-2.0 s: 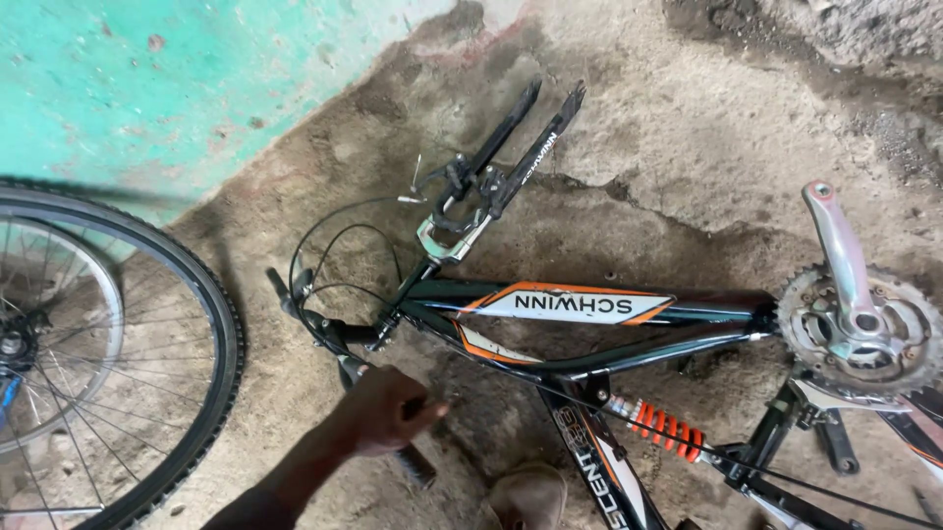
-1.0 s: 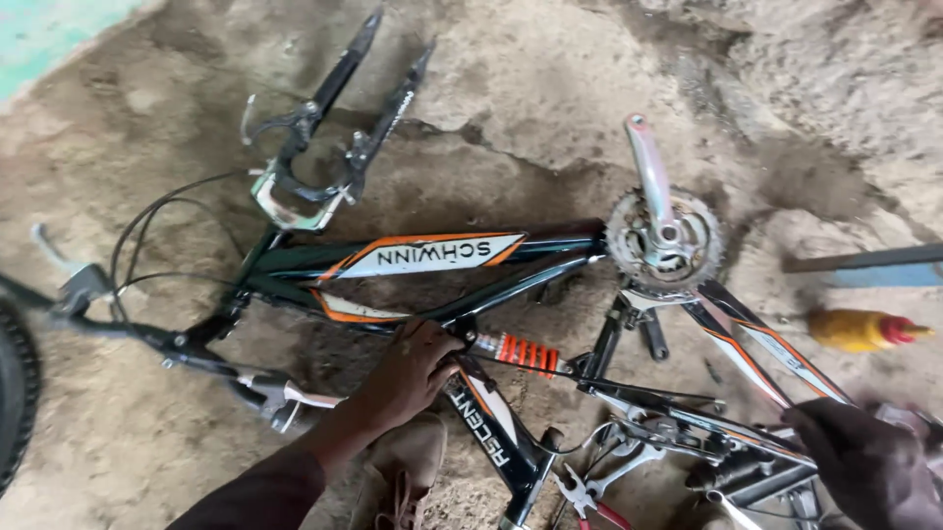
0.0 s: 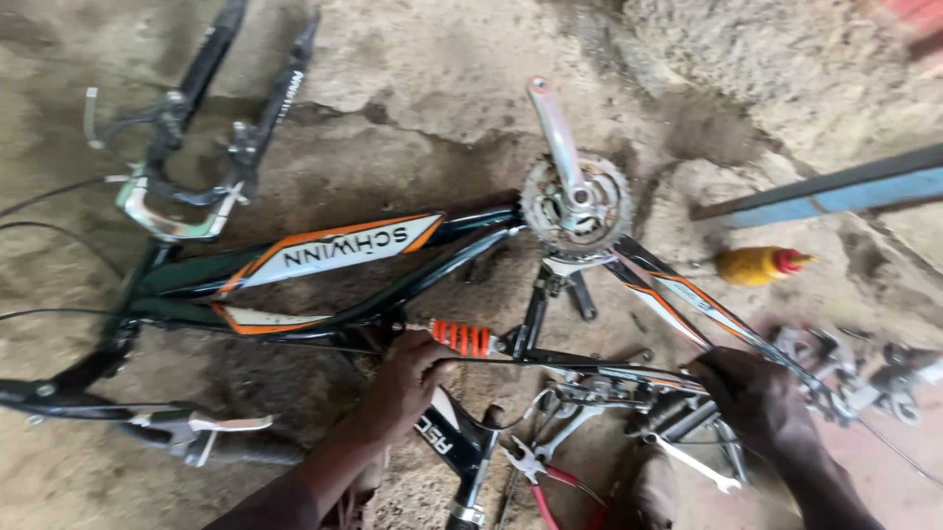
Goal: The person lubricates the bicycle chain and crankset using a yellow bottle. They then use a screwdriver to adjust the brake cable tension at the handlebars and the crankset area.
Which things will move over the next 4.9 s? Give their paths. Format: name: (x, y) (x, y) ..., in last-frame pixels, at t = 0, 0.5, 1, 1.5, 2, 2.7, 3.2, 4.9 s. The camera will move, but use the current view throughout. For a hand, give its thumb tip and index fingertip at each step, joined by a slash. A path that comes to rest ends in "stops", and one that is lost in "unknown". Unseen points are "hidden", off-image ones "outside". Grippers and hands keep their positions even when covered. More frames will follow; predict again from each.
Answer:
long black cable housing: (516, 362) (522, 359) (517, 356) (538, 357) (556, 355) (550, 353) (538, 363) (501, 376)
left hand: (452, 368)/(454, 361) (459, 361)/(461, 356) (547, 365)/(558, 354) (542, 368)/(554, 364) (515, 368)/(532, 357) (500, 348)/(500, 355) (516, 384)/(520, 374) (354, 399)/(372, 391)
right hand: (700, 373)/(698, 373) (701, 372)/(698, 369) (699, 362)/(696, 358) (677, 356)/(680, 355) (656, 359)/(663, 366) (656, 363)/(668, 372) (664, 367)/(675, 378) (642, 362)/(649, 374)

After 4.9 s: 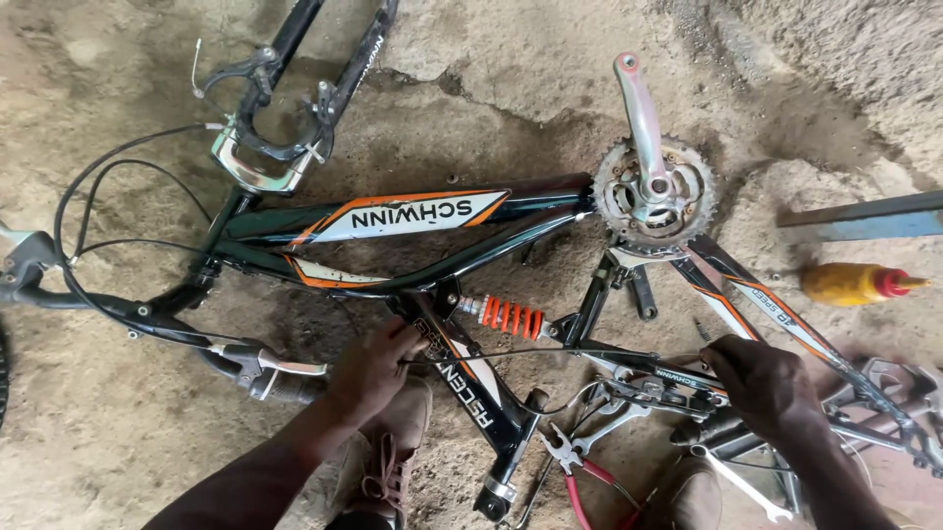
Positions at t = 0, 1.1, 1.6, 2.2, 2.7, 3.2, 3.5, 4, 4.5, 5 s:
long black cable housing: (553, 349) (606, 295) (564, 288) (607, 376) hidden hidden hidden hidden hidden hidden
left hand: (406, 349)/(423, 344) (479, 322)/(491, 315) (465, 319)/(473, 309) (592, 439)/(588, 438) unknown
right hand: (707, 357)/(712, 372) (869, 356)/(758, 315) (728, 381)/(723, 361) (730, 461)/(682, 388) unknown

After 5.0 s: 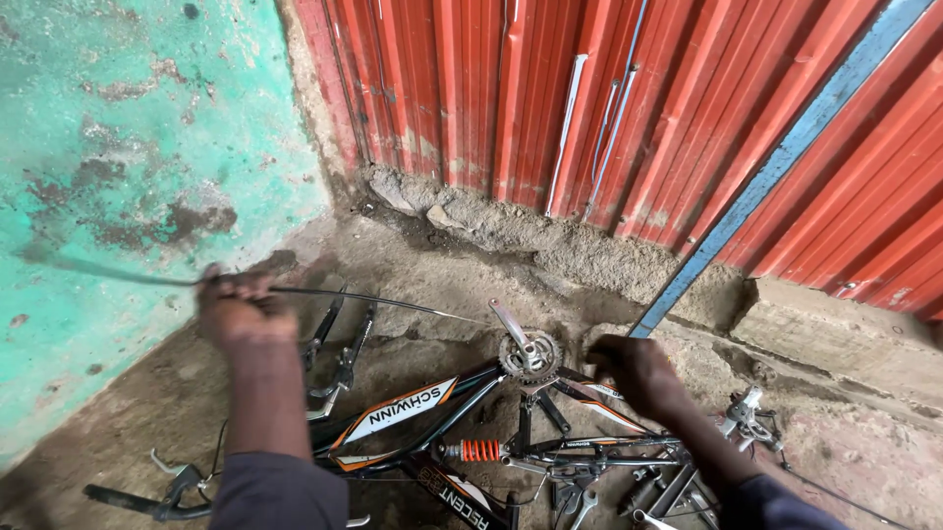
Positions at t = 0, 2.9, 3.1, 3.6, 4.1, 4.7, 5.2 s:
long black cable housing: (243, 289) (461, 429) stops
short black cable housing with brake wire: hidden (234, 496) (234, 497) (242, 491) (252, 495) (261, 497) (299, 464)
left hand: (195, 286)/(206, 273) (271, 488)/(275, 492) (272, 497)/(271, 513) (270, 486)/(250, 496) (288, 491)/(291, 492) (289, 493)/(299, 490) (309, 472)/(313, 480)

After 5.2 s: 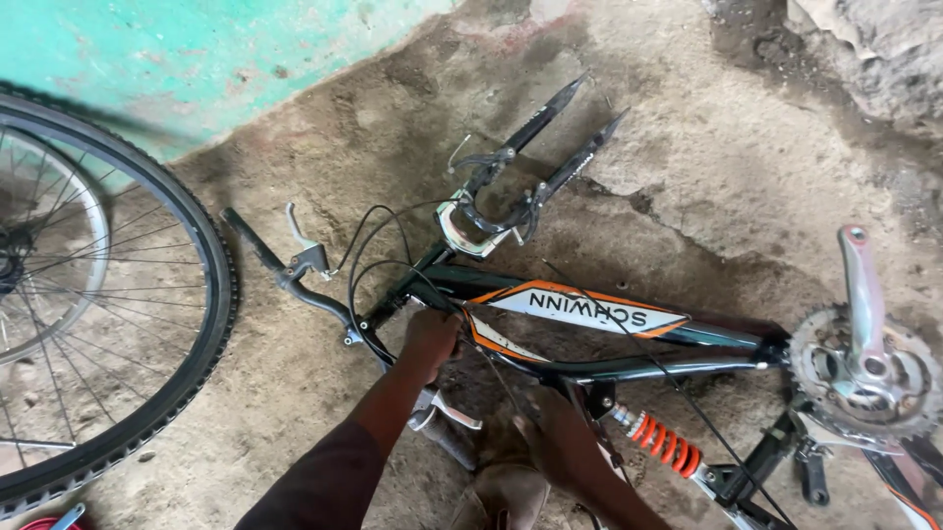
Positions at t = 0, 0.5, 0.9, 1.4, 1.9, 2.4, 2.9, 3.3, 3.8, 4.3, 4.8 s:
short black cable housing with brake wire: (449, 302) (448, 300) (456, 280) (442, 280) (425, 310) (420, 311) (415, 304) (425, 302) (439, 263) (401, 288) (407, 297)
left hand: (457, 319)/(457, 330) (335, 361)/(333, 345) (362, 313)/(339, 291) (411, 301)/(442, 271) (412, 297)/(410, 296) (408, 310)/(415, 308) (414, 307)/(416, 308) (326, 310)/(338, 289) (333, 326)/(372, 327) (324, 309)/(354, 313) (327, 300)/(350, 310)
right hand: (522, 424)/(526, 396) (523, 380)/(526, 368) (509, 401)/(500, 379) (501, 413)/(483, 385) (503, 409)/(488, 386) (511, 410)/(503, 394) (470, 392)/(479, 373) (480, 379)/(477, 363) (515, 359)/(521, 351) (469, 365)/(464, 351) (462, 373)/(457, 362)

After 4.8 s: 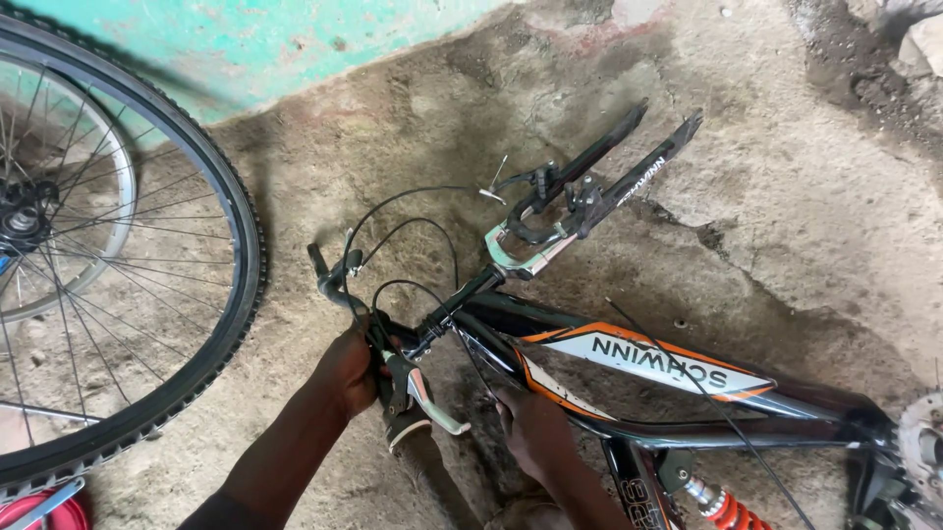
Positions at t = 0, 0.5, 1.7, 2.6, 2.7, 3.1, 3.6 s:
black Schwinn bicycle frame with handlebar and fork: (651, 383) (664, 380) (650, 389) (690, 423) stops
short black cable housing with brake wire: (448, 312) (444, 294) (521, 303) (508, 281) (538, 231) hidden hidden
left hand: (360, 305)/(385, 320) (353, 297)/(377, 297) (369, 347)/(402, 348) (430, 264)/(422, 263) (418, 237)/(417, 235) unknown
right hand: (501, 407)/(495, 393) (511, 410)/(507, 393) (667, 423)/(651, 410) outside outside unknown

